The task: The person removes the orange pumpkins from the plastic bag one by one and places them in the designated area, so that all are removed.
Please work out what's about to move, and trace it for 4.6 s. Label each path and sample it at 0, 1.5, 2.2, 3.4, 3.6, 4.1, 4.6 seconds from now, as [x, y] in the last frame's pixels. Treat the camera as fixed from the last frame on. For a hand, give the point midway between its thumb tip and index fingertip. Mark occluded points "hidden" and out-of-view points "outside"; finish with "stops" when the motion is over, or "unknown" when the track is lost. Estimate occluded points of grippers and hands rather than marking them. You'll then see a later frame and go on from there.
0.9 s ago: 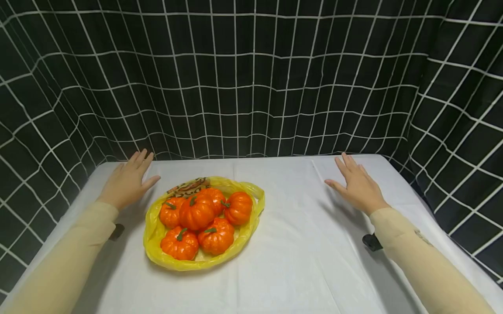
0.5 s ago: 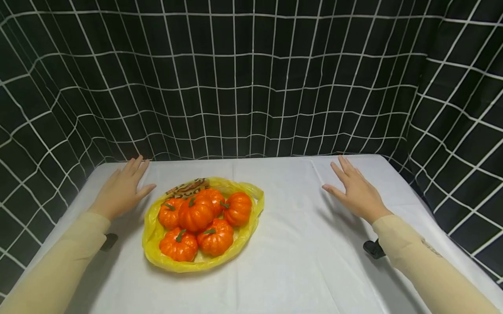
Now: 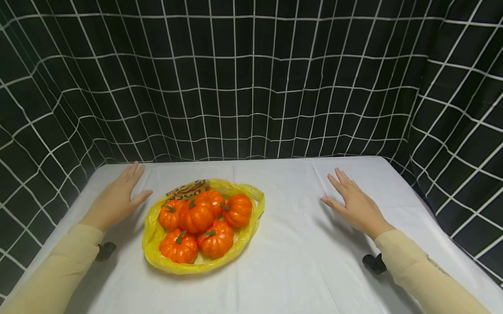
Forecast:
left hand: [169, 177] [174, 185] [171, 189] [175, 197] stops

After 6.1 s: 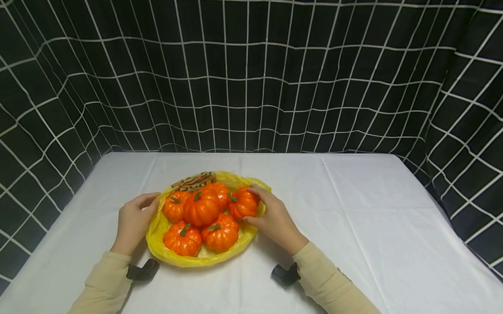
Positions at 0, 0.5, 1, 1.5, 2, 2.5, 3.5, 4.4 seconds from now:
small orange pumpkin: [244, 204] [252, 197] [272, 196] [294, 191] [296, 197] [296, 200] stops
right hand: [257, 199] [265, 194] [286, 194] [305, 189] [309, 193] [310, 196] [311, 197] [309, 200]

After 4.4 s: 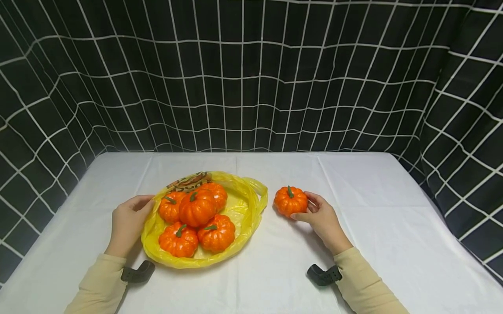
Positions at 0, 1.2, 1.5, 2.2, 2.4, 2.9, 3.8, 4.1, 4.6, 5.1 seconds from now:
small orange pumpkin: [197, 208] [197, 208] [197, 208] [198, 207] [198, 206] [205, 202] [265, 201] [288, 202] [323, 205] [336, 202]
right hand: [305, 199] [240, 194] [225, 195] [214, 197] [213, 198] [220, 195] [277, 195] [299, 196] [332, 198] [345, 194]

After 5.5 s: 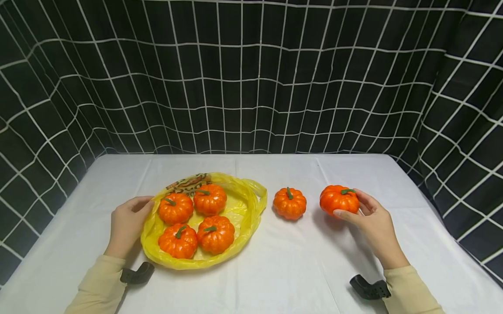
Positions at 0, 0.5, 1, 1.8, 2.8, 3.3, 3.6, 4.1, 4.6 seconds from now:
right hand: [348, 194] [346, 193] [342, 194] [340, 197] [346, 190] [306, 200] [290, 203] [261, 209] [243, 213]

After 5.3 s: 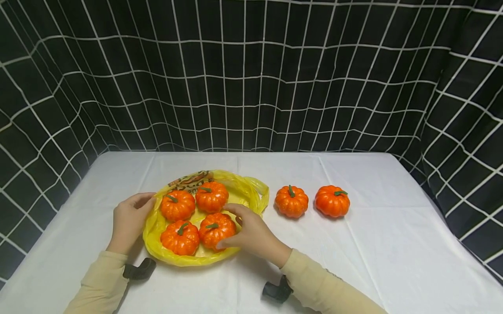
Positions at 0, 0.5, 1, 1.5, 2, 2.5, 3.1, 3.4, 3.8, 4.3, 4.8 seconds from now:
small orange pumpkin: [218, 232] [218, 232] [218, 231] [227, 224] [252, 220] [278, 223] [319, 227] [341, 227] [361, 224] [374, 218] [379, 209]
right hand: [233, 219] [232, 220] [233, 221] [243, 215] [266, 212] [290, 214] [327, 218] [347, 218] [366, 215] [379, 209] [383, 201]

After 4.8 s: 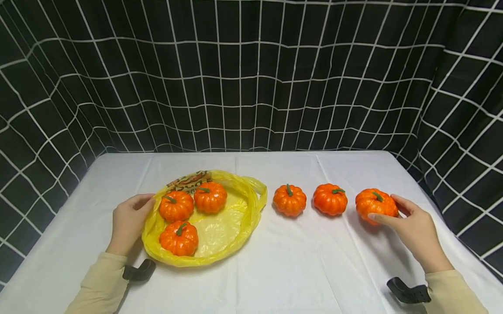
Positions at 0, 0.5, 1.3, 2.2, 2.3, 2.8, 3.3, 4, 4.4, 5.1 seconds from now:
right hand: [381, 198] [381, 195] [379, 195] [370, 181] [359, 181] [296, 186] [260, 189] [234, 188] [228, 188] [227, 190]

